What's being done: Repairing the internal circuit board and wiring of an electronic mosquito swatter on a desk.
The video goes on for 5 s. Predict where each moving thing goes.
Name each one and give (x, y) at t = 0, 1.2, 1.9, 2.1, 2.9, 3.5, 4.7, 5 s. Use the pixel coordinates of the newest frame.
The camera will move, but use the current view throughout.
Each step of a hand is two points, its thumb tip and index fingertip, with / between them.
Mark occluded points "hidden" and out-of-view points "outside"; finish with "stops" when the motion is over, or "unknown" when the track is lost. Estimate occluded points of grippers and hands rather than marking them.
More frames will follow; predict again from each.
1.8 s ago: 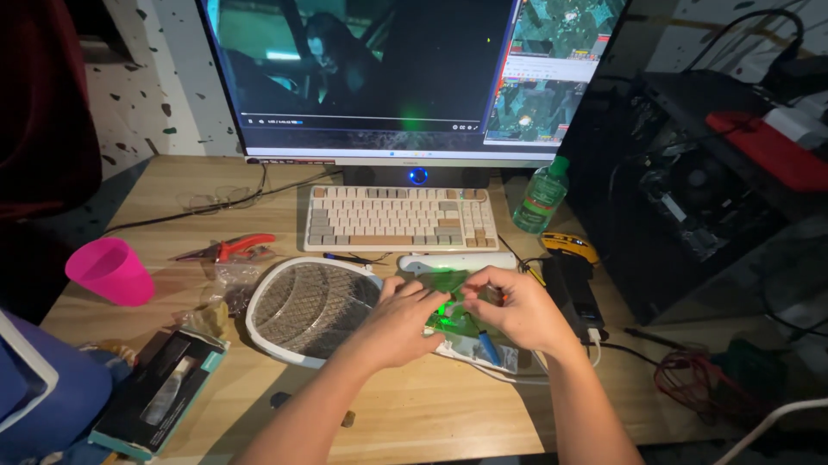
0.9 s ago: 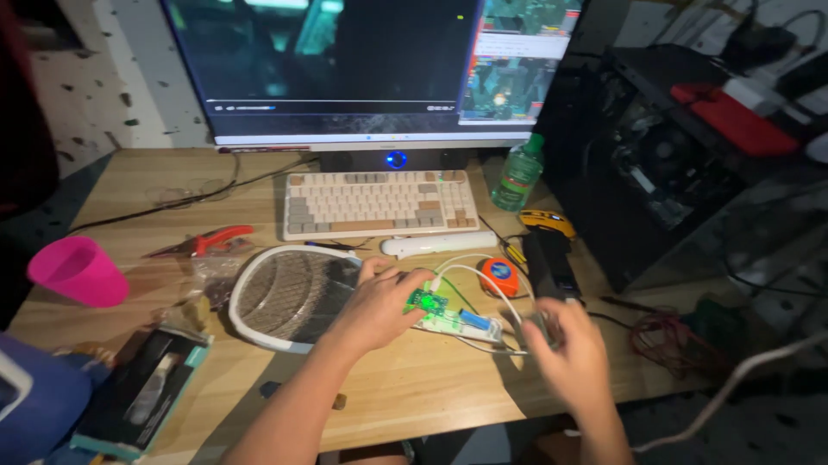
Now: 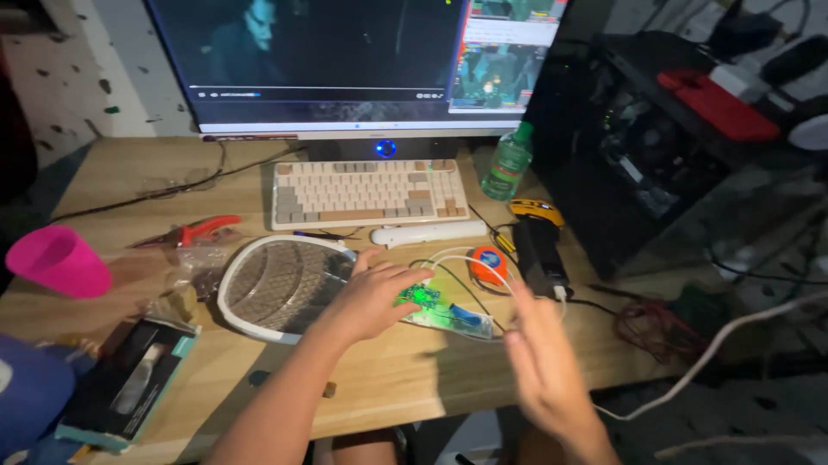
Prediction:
thin metal tweezers: hidden (489, 272) (485, 277) (484, 279) (481, 284) (481, 283) (477, 289) (477, 289)
left hand: (415, 309)/(429, 274) (419, 308)/(413, 278) stops
right hand: (511, 334)/(511, 288) (479, 281)/(480, 270) (474, 283)/(476, 276) (474, 284)/(476, 279) (470, 288)/(470, 284) (472, 287)/(472, 282) (465, 291)/(464, 289) (467, 290)/(466, 288)

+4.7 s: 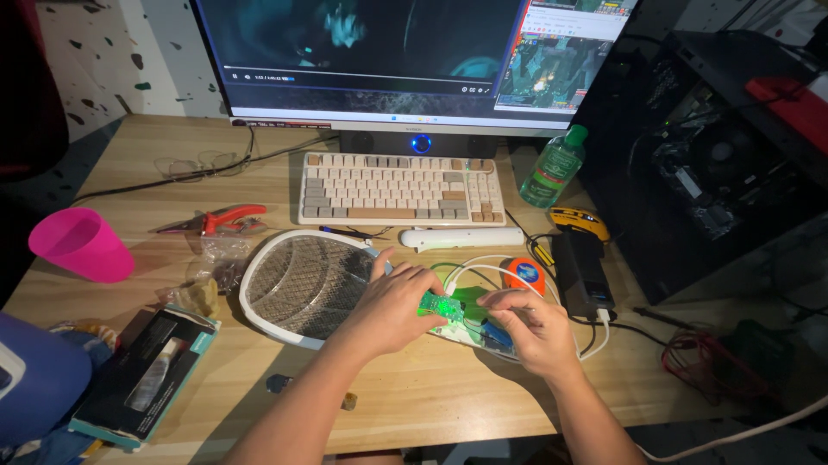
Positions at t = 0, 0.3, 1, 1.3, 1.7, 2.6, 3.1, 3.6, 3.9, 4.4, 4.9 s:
thin metal tweezers: (510, 309) (510, 309) (519, 295) (514, 319) (520, 341) (521, 336) stops
left hand: (442, 325)/(437, 293) (442, 325)/(437, 294) (441, 326)/(438, 294) (442, 326)/(437, 294) (441, 329)/(438, 297) (443, 327)/(439, 299) (443, 327)/(440, 300) (442, 330)/(440, 301) (442, 329)/(440, 301) (442, 330)/(441, 301) (445, 332)/(454, 284)
right hand: (496, 310)/(495, 308) (498, 310)/(498, 307) (510, 304)/(509, 294) (501, 319)/(502, 313) (509, 340)/(511, 335) (511, 335)/(512, 332) stops

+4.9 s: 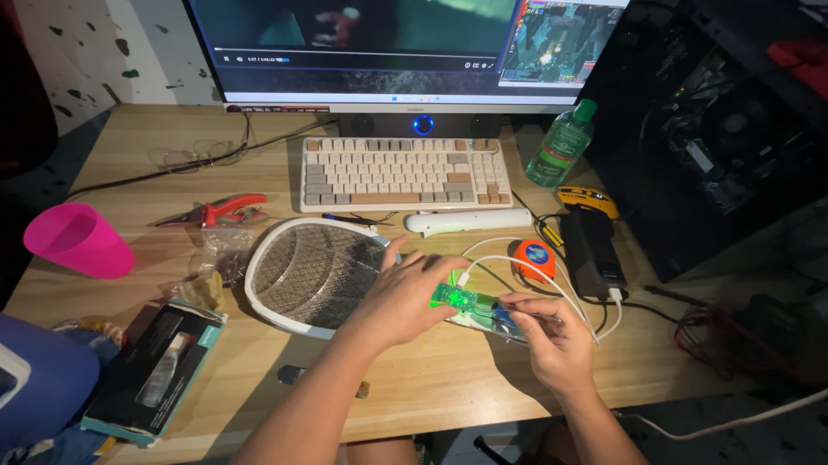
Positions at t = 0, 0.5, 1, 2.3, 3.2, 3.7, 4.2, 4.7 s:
black power bank: (595, 254) (595, 254) (595, 254) (591, 252) (579, 245) (593, 247) (582, 245) (583, 247)
left hand: (453, 317)/(462, 268) (451, 317)/(472, 275) (453, 316)/(468, 280) (454, 313)/(471, 276) (455, 317)/(474, 280) stops
right hand: (518, 316)/(520, 308) (520, 315)/(523, 305) (520, 316)/(523, 304) (584, 276)/(634, 260) (588, 296)/(619, 255) (593, 291)/(630, 258) (592, 285)/(622, 248) (596, 285)/(623, 247)

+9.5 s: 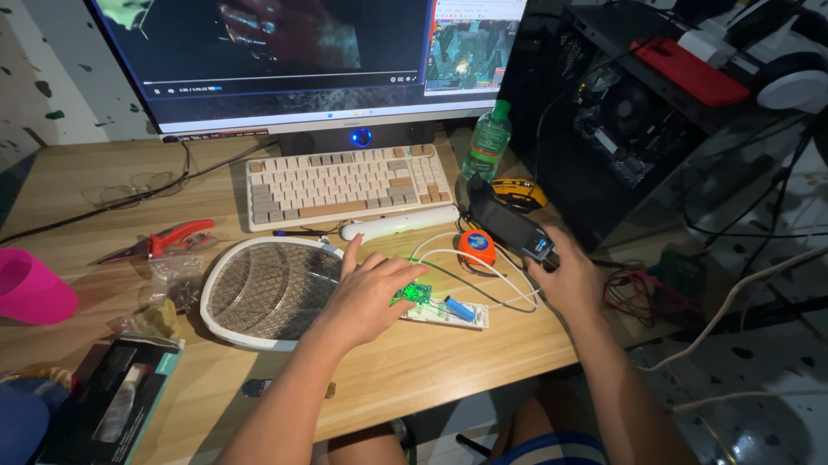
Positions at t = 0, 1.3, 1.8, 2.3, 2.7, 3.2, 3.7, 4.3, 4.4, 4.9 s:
thin metal tweezers: hidden hidden (527, 299) (472, 295) (469, 300) (475, 294) hidden hidden hidden hidden
right hand: (528, 261)/(546, 225) (536, 256)/(557, 231) (531, 300)/(532, 278) (465, 298)/(462, 286) (457, 303)/(458, 290) (458, 300)/(461, 288) (506, 286)/(493, 280) (454, 304)/(457, 293) (458, 295)/(459, 283) (459, 294)/(455, 285)

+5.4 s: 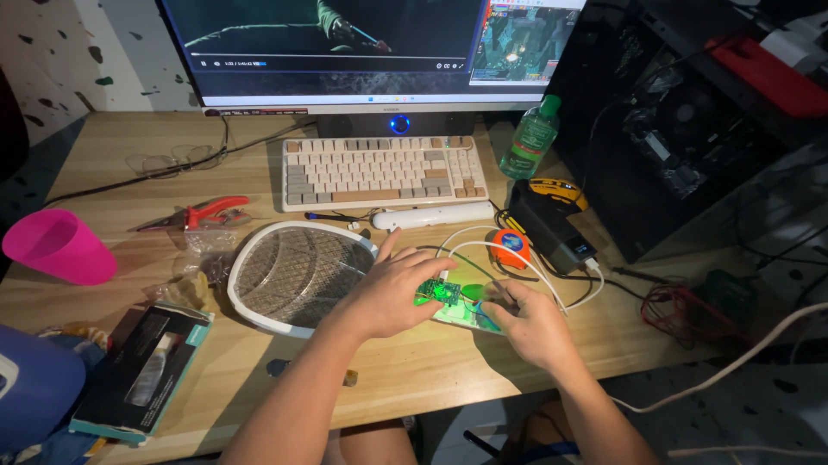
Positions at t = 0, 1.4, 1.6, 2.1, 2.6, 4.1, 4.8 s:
left hand: (439, 306)/(451, 266) (424, 297)/(448, 261) (424, 296)/(448, 262) (422, 301)/(451, 264) (418, 306)/(453, 264) (399, 271)/(411, 234) (396, 272)/(401, 269)
right hand: (486, 307)/(488, 290) (492, 310)/(488, 299) (506, 305)/(499, 296) (493, 309)/(486, 295) (501, 301)/(492, 290) (447, 308)/(459, 287) (449, 307)/(457, 284)

